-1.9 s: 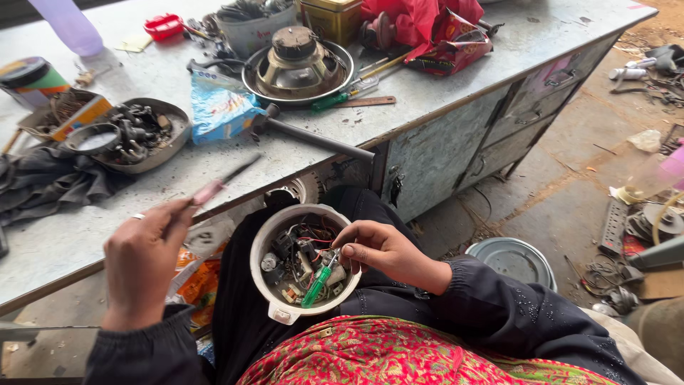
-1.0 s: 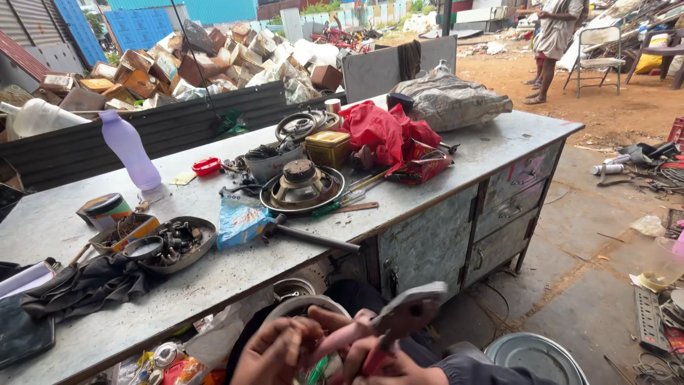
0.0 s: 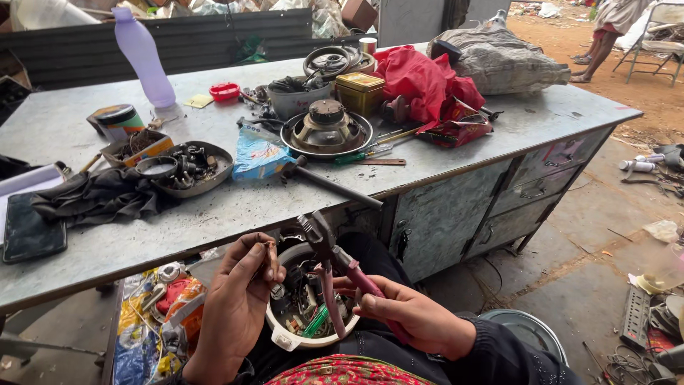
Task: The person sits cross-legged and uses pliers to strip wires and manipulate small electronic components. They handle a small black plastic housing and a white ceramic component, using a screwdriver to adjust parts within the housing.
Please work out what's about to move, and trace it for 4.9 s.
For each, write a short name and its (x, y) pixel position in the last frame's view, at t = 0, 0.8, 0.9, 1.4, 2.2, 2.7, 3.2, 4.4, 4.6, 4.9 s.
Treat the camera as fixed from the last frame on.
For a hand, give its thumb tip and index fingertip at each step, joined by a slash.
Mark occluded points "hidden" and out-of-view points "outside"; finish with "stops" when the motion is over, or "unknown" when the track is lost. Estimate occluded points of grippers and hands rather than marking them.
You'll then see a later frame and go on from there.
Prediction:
pink-handled pliers: (337, 262) (344, 272) (345, 276) (343, 270) (353, 266) (358, 273) (363, 277) (386, 280) (384, 284) (386, 291)
small metal electrical component: (275, 280) (279, 221) (274, 215) (300, 232) (319, 239) (324, 247) (322, 255) (330, 264) stops
left hand: (254, 248)/(269, 241) (283, 231)/(276, 218) (276, 226)/(270, 213) (300, 240)/(293, 228) (314, 249)/(312, 236) (321, 258)/(314, 246) (319, 263)/(314, 253) (321, 271)/(329, 263) (321, 274)/(330, 269) (318, 285)/(329, 277)
right hand: (369, 297)/(345, 282) (397, 313)/(346, 275) (395, 314)/(349, 277) (401, 304)/(354, 270) (409, 299)/(349, 285) (415, 305)/(357, 280) (426, 307)/(372, 291) (443, 313)/(412, 337) (445, 317)/(418, 339) (448, 324)/(421, 347)

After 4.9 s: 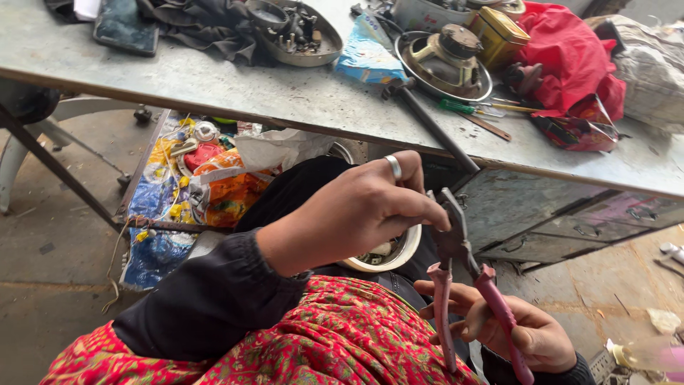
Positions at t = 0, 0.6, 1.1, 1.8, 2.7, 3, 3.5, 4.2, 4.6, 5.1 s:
pink-handled pliers: (462, 267) (454, 266) (456, 277) (456, 274) (459, 259) (456, 259) (456, 274) (442, 275) (436, 285) (426, 276)
small metal electrical component: (445, 217) (442, 222) hidden hidden (436, 204) (445, 207) (436, 210) (430, 211) (437, 223) (412, 226)
left hand: (418, 227)/(443, 226) (419, 223)/(442, 216) (414, 236)/(443, 238) (423, 234)/(445, 227) (425, 199)/(424, 171) (423, 216)/(443, 200) (430, 232)/(442, 224) (428, 241)/(437, 235) (434, 257)/(446, 249) (413, 281)/(414, 229)
right hand: (526, 334)/(472, 337) (520, 334)/(440, 285) (533, 344)/(479, 352) (524, 333)/(444, 286) (509, 309)/(470, 323) (510, 306)/(470, 327) (518, 322)/(469, 335) (492, 324)/(425, 283) (427, 334)/(401, 313) (408, 304)/(390, 285)

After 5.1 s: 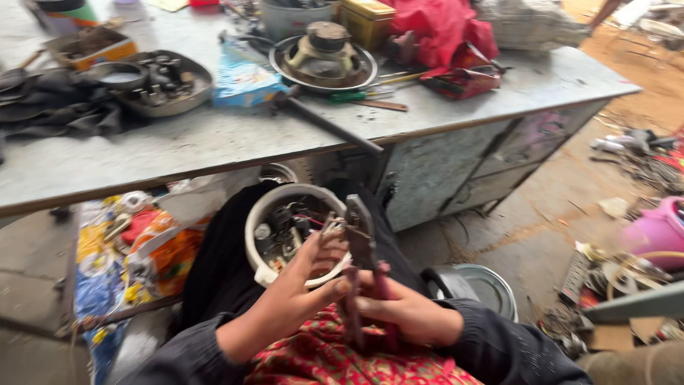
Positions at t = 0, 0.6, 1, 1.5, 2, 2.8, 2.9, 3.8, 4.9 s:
pink-handled pliers: (364, 267) (334, 285) (340, 279) (342, 264) (337, 265) (353, 268) (350, 268) (349, 273) (354, 261)
small metal electrical component: (338, 225) (303, 227) (305, 227) (308, 227) (311, 228) (328, 235) (326, 236) (317, 249) hidden
left hand: (349, 280)/(338, 228) (346, 299)/(378, 297) (360, 269)/(364, 293) (352, 246)/(364, 270) (317, 237)/(306, 215) (316, 240)/(318, 230) (314, 238)/(315, 229) (311, 257)/(310, 244) (336, 289)/(335, 281)
right hand: (358, 301)/(339, 288) (349, 309)/(328, 292) (350, 301)/(329, 301) (353, 274)/(341, 309) (344, 310)/(320, 300) (358, 302)/(345, 288) (357, 303)/(343, 292) (363, 314)/(347, 290) (368, 284)/(342, 275)

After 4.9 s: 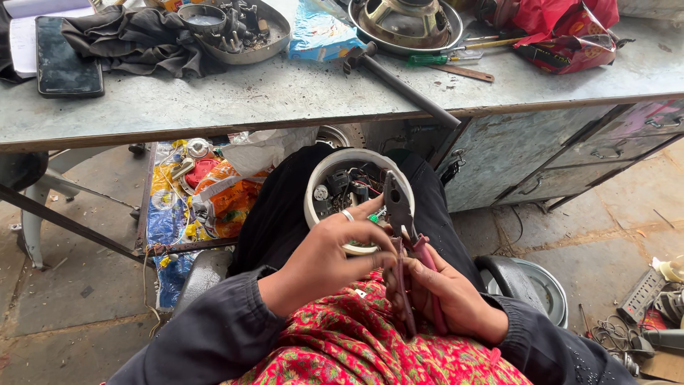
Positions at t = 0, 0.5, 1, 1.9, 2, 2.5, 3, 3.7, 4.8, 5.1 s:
pink-handled pliers: (407, 237) (409, 233) (397, 235) (402, 253) stops
small metal electrical component: hidden (346, 178) (358, 194) (382, 223) (384, 222) hidden hidden hidden (408, 237) (379, 240)
left hand: (386, 261)/(386, 253) (335, 188)/(344, 196) (379, 225)/(388, 218) (377, 233)/(377, 226) (381, 233)/(381, 226) (348, 221)/(353, 208) (347, 214)/(350, 204) (304, 225)/(300, 220) (395, 244)/(398, 239) (371, 242)/(378, 237)
right hand: (417, 263)/(390, 250) (437, 248)/(399, 240) (428, 244)/(394, 252) (392, 235)/(387, 218) (397, 229)/(392, 220) (457, 143)/(459, 142) (456, 143)/(459, 143) (540, 275)/(545, 278) (418, 249)/(418, 228) (389, 245)/(387, 239)

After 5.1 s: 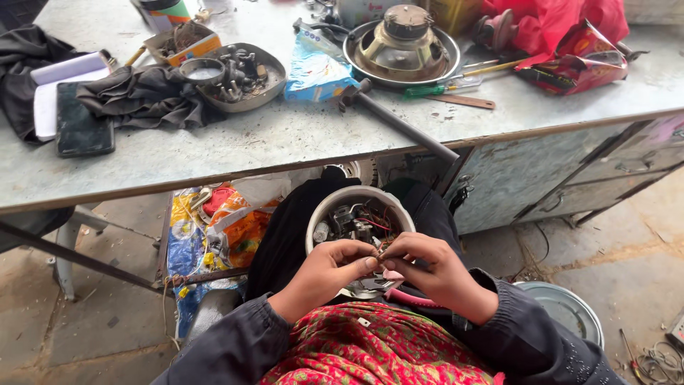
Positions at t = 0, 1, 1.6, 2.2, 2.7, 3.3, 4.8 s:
small metal electrical component: (379, 260) (388, 257) (389, 257) (373, 241) (368, 240) (383, 244) (387, 244)
left hand: (371, 263)/(379, 257) (376, 256)/(384, 251) (376, 258)/(384, 254) (366, 256)/(369, 232) (364, 250)/(367, 235) (374, 252)/(379, 237) (375, 251)/(378, 240)
right hand: (390, 265)/(387, 259) (406, 253)/(394, 255) (404, 254)/(396, 254) (501, 174)/(498, 171) (470, 165)/(467, 161) (452, 179)/(439, 173) (404, 234)/(394, 230)

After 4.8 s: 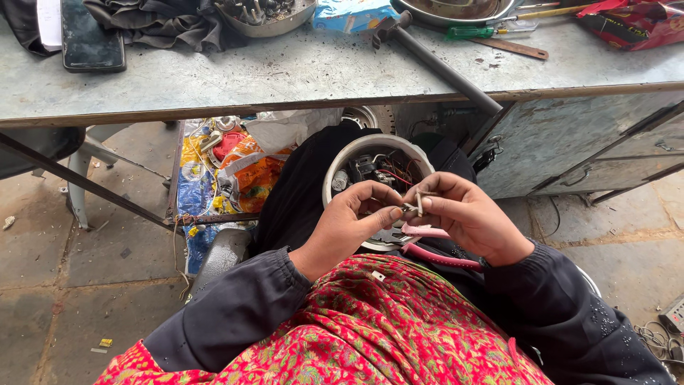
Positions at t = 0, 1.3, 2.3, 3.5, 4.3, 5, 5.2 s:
pink-handled pliers: (409, 240) (409, 240) (409, 240) (409, 240) (400, 247) (453, 215) (458, 217)
white plastic bowl of scrap parts: (379, 190) (379, 190) (379, 190) (379, 190) (384, 196) (383, 206) (389, 207)
small metal electrical component: (408, 207) (391, 196) (377, 189) hidden hidden hidden hidden
left hand: (396, 213)/(399, 203) (382, 203)/(384, 195) (372, 195)/(376, 187) outside (365, 159)/(366, 130) (342, 173)/(362, 146) (361, 177)/(374, 153)
right hand: (428, 199)/(416, 194) (497, 135)/(502, 131) (502, 132)/(504, 127) (397, 235)/(390, 215) (419, 260)/(406, 240) (464, 233)/(457, 218) (466, 234)/(457, 222)

